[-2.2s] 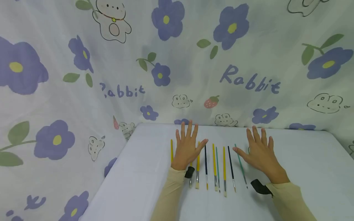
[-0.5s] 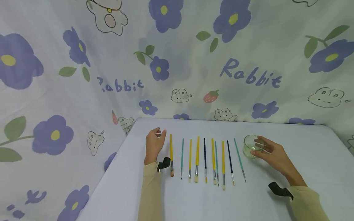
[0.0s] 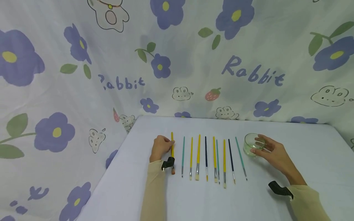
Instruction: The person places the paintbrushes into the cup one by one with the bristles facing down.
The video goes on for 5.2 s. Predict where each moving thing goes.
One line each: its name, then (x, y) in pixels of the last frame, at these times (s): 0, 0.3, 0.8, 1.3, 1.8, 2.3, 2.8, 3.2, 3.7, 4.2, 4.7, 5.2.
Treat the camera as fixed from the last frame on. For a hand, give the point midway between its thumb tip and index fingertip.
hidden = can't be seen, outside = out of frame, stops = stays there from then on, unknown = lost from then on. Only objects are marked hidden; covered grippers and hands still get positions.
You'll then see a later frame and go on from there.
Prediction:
thick yellow paintbrush with reddish-brown bristles: (173, 153) (173, 153) (172, 153) (171, 150) (175, 140) (179, 136) (188, 133) (203, 127) (218, 121) (232, 120) (240, 124) (242, 128)
left hand: (166, 144) (167, 146) (166, 146) (165, 143) (165, 132) (168, 128) (176, 126) (191, 120) (207, 116) (222, 114) (232, 119) (236, 124)

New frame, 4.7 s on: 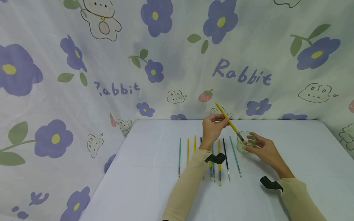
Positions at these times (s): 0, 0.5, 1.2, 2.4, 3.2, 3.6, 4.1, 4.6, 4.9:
thick yellow paintbrush with reddish-brown bristles: (231, 123) (234, 127) (236, 130) stops
left hand: (223, 119) (228, 123) (230, 128) (199, 127) (170, 138) (169, 142) (172, 148) (173, 152) (172, 153)

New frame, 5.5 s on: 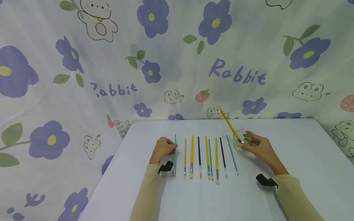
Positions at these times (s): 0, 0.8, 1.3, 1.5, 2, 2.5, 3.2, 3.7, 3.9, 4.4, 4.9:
thin teal paintbrush: (175, 155) (182, 147) (187, 142) (190, 140) (198, 135) (206, 130) (217, 125) (222, 125) (224, 125) (227, 127) (229, 127)
left hand: (170, 148) (174, 139) (178, 136) (180, 134) (187, 130) (194, 125) (206, 120) (212, 120) (214, 120) (218, 122) (221, 124)

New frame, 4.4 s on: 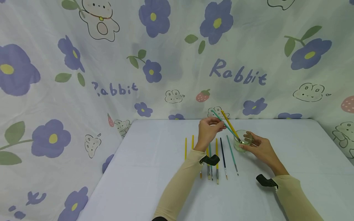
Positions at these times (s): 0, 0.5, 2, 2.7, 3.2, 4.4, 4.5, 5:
left hand: (218, 122) (221, 124) (212, 126) (181, 128) (177, 135) (178, 151) (177, 151) (178, 148)

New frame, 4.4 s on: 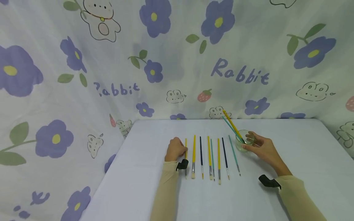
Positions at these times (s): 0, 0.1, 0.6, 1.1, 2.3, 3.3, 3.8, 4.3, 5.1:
thin yellow paintbrush: (186, 158) (185, 158) (184, 159) (190, 150) (205, 132) (220, 124) (225, 125) (228, 127) (232, 130)
left hand: (180, 151) (178, 151) (180, 149) (183, 141) (192, 126) (208, 119) (214, 120) (218, 122) (222, 126)

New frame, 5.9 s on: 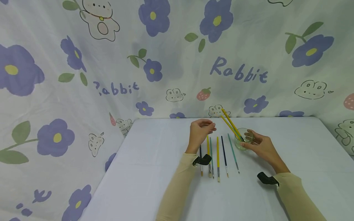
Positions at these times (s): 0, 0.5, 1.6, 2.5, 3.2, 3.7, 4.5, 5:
yellow paintbrush with wide pale bristles: (193, 155) (193, 155) (193, 155) (192, 156) (193, 152) (196, 148) (203, 138) (206, 135)
left hand: (209, 123) (190, 127) (188, 140) (188, 146) (187, 142) (189, 139) (192, 131) (194, 128)

